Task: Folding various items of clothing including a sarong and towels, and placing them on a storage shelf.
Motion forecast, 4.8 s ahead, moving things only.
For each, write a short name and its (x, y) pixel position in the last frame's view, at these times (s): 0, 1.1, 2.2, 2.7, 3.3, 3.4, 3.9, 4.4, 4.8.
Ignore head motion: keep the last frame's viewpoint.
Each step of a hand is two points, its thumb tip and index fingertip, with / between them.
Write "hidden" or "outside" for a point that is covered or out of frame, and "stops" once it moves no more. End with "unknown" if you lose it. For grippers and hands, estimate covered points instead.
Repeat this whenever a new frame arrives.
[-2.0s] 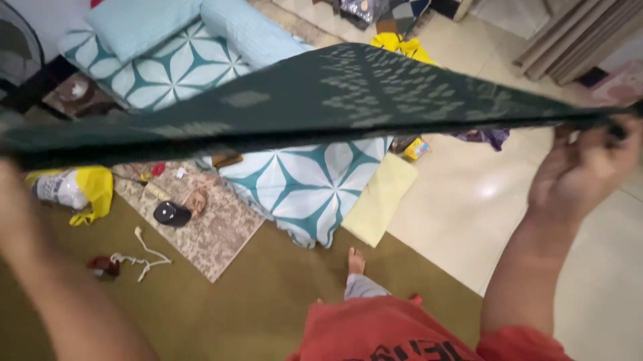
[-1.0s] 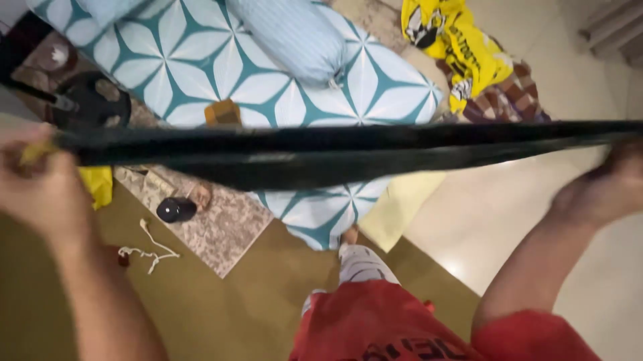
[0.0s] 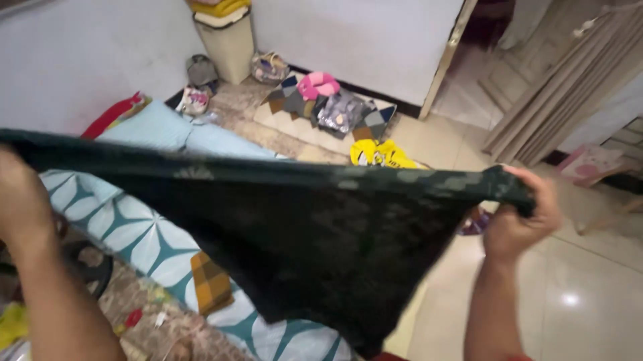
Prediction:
dark green patterned sarong: (311, 231) (269, 293) (297, 299) (302, 297) (301, 287) (294, 273) (281, 260) (294, 275) (300, 285)
left hand: (5, 137)/(28, 146) outside (213, 289)/(208, 287) (254, 286)/(242, 265) (260, 300)/(255, 304) (236, 300)/(233, 298) (202, 352)/(212, 355) (230, 330)/(231, 325) (245, 335)/(222, 336)
right hand: (495, 189)/(494, 175) (533, 345)/(525, 330) (368, 279)/(367, 278) (352, 291)/(381, 275) (337, 281)/(340, 276) (336, 269)/(341, 262) (369, 253)/(363, 255) (360, 263)/(359, 260) (354, 274)/(366, 254)

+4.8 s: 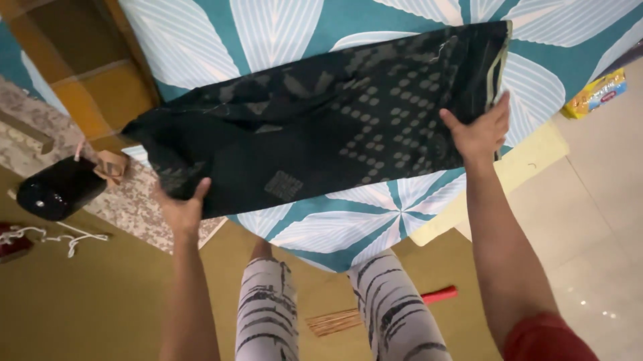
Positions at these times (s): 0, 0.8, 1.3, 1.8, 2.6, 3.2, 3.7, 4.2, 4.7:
dark green patterned sarong: (327, 122) (311, 125) (364, 117) (279, 116) (245, 173) (248, 109) (243, 146) (243, 146) hidden
folded mustard plaid cloth: (80, 65) (80, 65) (80, 65) (98, 85) (273, 123) (197, 141) (192, 167) (192, 167) hidden
left hand: (207, 180)/(159, 174) (273, 177)/(234, 151) (314, 158)/(309, 145) (132, 116)/(149, 123) (293, 194)/(271, 180) (227, 197)/(210, 199) (246, 266)/(218, 248) outside outside
right hand: (446, 114)/(512, 91) (319, 152)/(316, 138) (373, 140)/(406, 122) (285, 145)/(304, 126) (294, 145)/(318, 127) (227, 166)/(253, 139) (337, 323)/(364, 302) outside outside

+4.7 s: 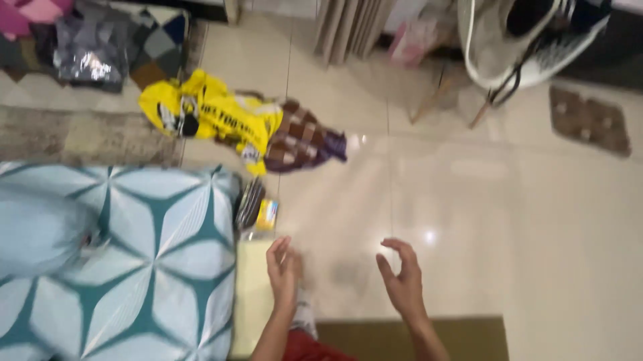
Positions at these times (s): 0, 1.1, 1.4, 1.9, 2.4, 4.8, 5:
brown checkered sarong with purple border: (301, 140) (296, 143) (297, 147) (293, 82) outside outside outside
left hand: (291, 251)/(283, 240) (307, 137)/(305, 138) (305, 144)/(304, 144) (308, 104)/(300, 87) outside outside outside
right hand: (379, 257)/(384, 244) (331, 166)/(330, 165) (331, 159)/(333, 162) (326, 89)/(328, 87) outside outside outside

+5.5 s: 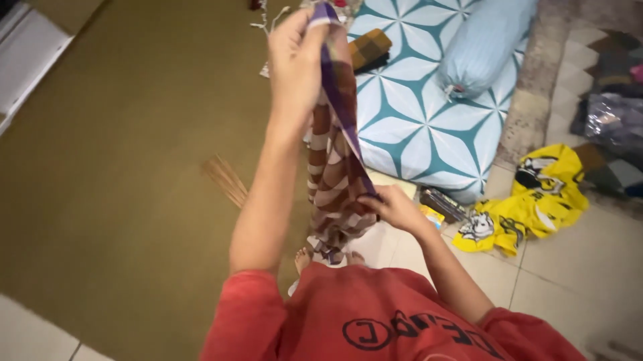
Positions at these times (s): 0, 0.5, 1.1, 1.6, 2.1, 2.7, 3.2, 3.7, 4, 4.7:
brown checkered sarong with purple border: (337, 150) (332, 142) (348, 143) (374, 142) (306, 192) (342, 198) (326, 241) (293, 199) (281, 204) (422, 186)
left hand: (326, 22)/(336, 29) (390, 20)/(390, 4) (312, 168)/(303, 151) (306, 190)/(303, 172) (293, 138)/(302, 130) (252, 173)/(253, 161) (220, 136)/(223, 128) (292, 163)/(269, 170) (277, 165)/(260, 166) (318, 242)/(311, 235)
right hand: (363, 200)/(363, 197) (359, 204)/(362, 216) (427, 83)/(401, 88) (496, 104)/(448, 91) (352, 153)/(422, 113) (400, 170)/(396, 153) (400, 244)/(396, 217) (373, 187)/(362, 182) (349, 180)/(337, 176) (551, 128)/(545, 114)

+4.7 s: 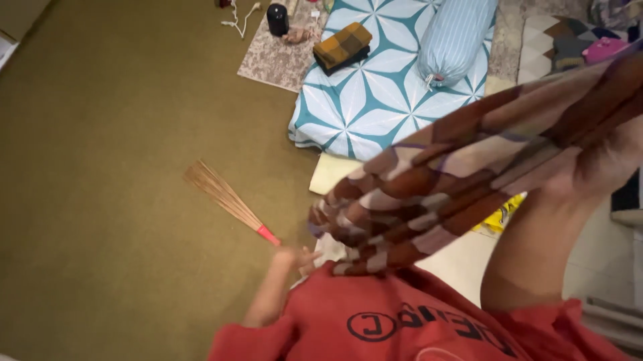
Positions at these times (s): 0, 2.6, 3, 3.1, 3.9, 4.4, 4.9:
brown checkered sarong with purple border: (452, 170) (409, 102) (438, 34) (446, 55) (392, 118) (379, 121) (374, 138)
left hand: (329, 239)/(318, 234) outside outside (277, 35)/(246, 26) (298, 109)/(297, 103) (323, 95)/(323, 81) (340, 127)/(332, 133)
right hand: (579, 104)/(571, 92) (631, 81)/outside unknown

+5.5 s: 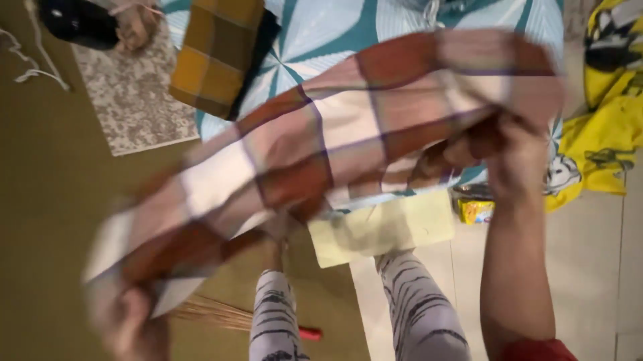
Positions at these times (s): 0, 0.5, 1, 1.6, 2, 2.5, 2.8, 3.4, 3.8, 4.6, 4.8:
dark green patterned sarong: (257, 55) (257, 55) (257, 55) (257, 55) (257, 55) (257, 55) (257, 55) (245, 75) (298, 101) hidden hidden
folded mustard plaid cloth: (216, 52) (216, 52) (216, 52) (216, 52) (216, 52) (216, 52) (216, 52) (209, 72) (261, 100) (261, 132) (257, 132)
brown checkered sarong with purple border: (321, 150) (338, 182) (339, 165) (336, 163) (329, 160) (362, 155) (361, 155) (354, 160) (377, 163) (322, 155) (316, 151)
left hand: (141, 285)/(140, 255) (208, 325)/(218, 305) (238, 208)/(224, 207) (239, 203)/(230, 206) (299, 188)/(272, 183) (324, 159)/(313, 148) (200, 113)/(204, 114) (222, 95)/(216, 98) (278, 166)/(286, 161) (252, 230)/(253, 230) (252, 229)/(252, 228)
right hand: (504, 123)/(506, 108) (580, 179)/(542, 178) (443, 137)/(443, 125) (417, 136)/(441, 116) (341, 175)/(349, 149) (370, 165)/(390, 144) (372, 164)/(387, 152) (358, 166)/(367, 160) (384, 176)/(390, 160) (318, 175)/(326, 155) (307, 172)/(318, 149)

